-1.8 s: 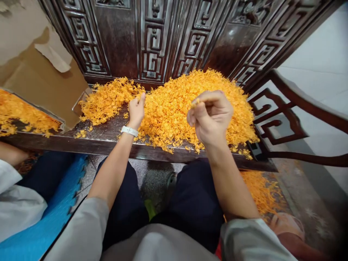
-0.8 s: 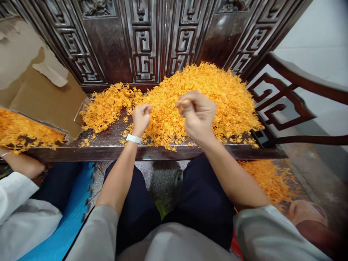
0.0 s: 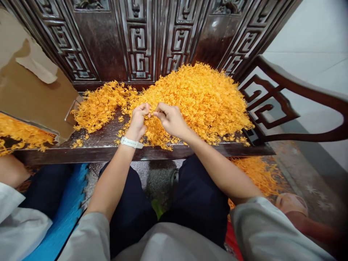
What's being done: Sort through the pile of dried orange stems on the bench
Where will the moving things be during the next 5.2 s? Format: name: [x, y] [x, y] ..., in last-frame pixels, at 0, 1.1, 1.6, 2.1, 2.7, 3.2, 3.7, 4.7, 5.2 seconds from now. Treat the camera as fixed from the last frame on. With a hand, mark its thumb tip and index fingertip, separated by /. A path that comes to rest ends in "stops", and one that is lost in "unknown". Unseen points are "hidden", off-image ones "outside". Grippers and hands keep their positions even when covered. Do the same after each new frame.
small bunch of orange stems: [150, 114] [143, 110] [138, 108] [144, 109] [152, 110] [142, 104] [132, 97] [145, 119] [155, 116]
left hand: [148, 103]/[146, 110] [142, 103]/[139, 108] [135, 101]/[141, 100] unknown
right hand: [153, 113]/[158, 119] [154, 121]/[158, 125] [158, 127]/[163, 128] [165, 148]/[168, 148] [152, 117]/[153, 115] [158, 131]/[154, 138] [166, 103]/[169, 97] [196, 82]/[184, 85] [163, 110]/[165, 114]

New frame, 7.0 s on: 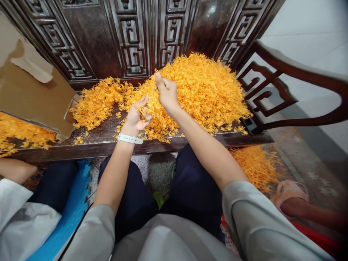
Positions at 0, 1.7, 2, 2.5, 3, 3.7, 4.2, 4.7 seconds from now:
small bunch of orange stems: [145, 111] [145, 113] [143, 111] [150, 110] [138, 116] [145, 114] [137, 109] [117, 111]
left hand: [149, 91]/[145, 103] [147, 96]/[147, 102] [138, 93]/[144, 95] [147, 90]/[154, 92] [129, 94]/[137, 96] [144, 95]/[146, 99] [128, 95]/[132, 99] [109, 95]/[113, 96]
right hand: [159, 69]/[156, 87] [182, 76]/[183, 78] [151, 97]/[154, 103] [158, 82]/[164, 95] [192, 73]/[188, 74] [158, 92]/[161, 98] [162, 85]/[165, 91] [155, 86]/[155, 99]

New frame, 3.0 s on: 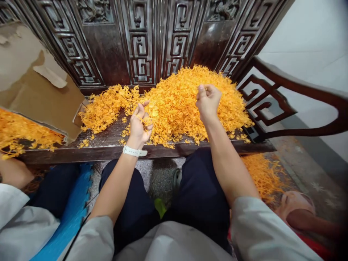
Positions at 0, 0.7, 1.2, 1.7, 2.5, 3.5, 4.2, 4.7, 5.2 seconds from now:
small bunch of orange stems: [146, 120] [152, 119] [145, 114] [126, 115] [139, 118] [131, 116] [144, 116] [144, 122] [156, 129]
left hand: [139, 100]/[147, 102] [153, 102]/[155, 105] [137, 101]/[142, 105] [119, 100]/[124, 101] [138, 100]/[142, 103] [130, 104]/[134, 106] [142, 105]/[145, 108] [149, 108]/[151, 112] [160, 114]/[160, 119]
right hand: [198, 82]/[193, 82] [166, 98]/[168, 104] [169, 92]/[171, 97] [164, 93]/[163, 105] [152, 125]/[152, 118] [199, 82]/[198, 87] [154, 119]/[154, 113] [192, 81]/[190, 78] [204, 74]/[193, 82]

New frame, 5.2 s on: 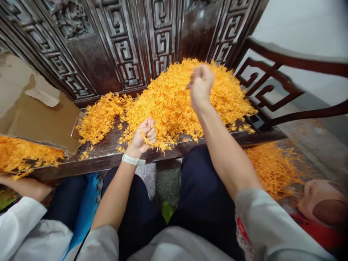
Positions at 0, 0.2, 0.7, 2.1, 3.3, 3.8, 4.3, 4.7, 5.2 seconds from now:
small bunch of orange stems: [147, 136] [139, 127] [162, 85] [144, 124] [145, 120] [139, 120] [135, 124] [174, 127] hidden
left hand: [149, 121]/[149, 126] [139, 115]/[142, 119] [165, 74]/[174, 79] [145, 116]/[141, 123] [149, 112]/[152, 126] [140, 116]/[140, 127] [134, 110]/[137, 118] [162, 113]/[170, 119] [141, 108]/[146, 112]
right hand: [186, 75]/[179, 84] [183, 82]/[189, 73] [197, 98]/[200, 105] [176, 87]/[174, 93] [182, 58]/[180, 74] [128, 78]/[149, 94] [165, 106]/[168, 106] [184, 132]/[182, 134] unknown

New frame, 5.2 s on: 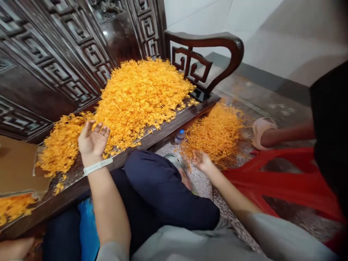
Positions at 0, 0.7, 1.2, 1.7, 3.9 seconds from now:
tangled cluster of orange flowered stems: hidden [54, 142] [61, 126] outside [125, 75]
left hand: [85, 121]/[91, 122] [91, 148]/[93, 147] [83, 144]/[86, 145] [69, 140]/[63, 139] [9, 92]/[25, 95]

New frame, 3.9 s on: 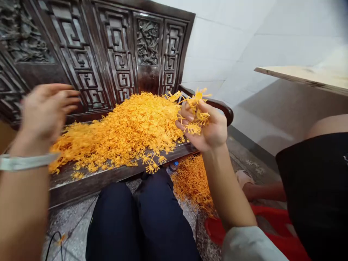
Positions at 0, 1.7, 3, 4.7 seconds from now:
tangled cluster of orange flowered stems: [193, 115] [123, 141] [126, 142] [120, 144]
left hand: [71, 86]/[75, 91] [126, 132]/[125, 142] [126, 132]/[128, 140] [119, 131]/[119, 138]

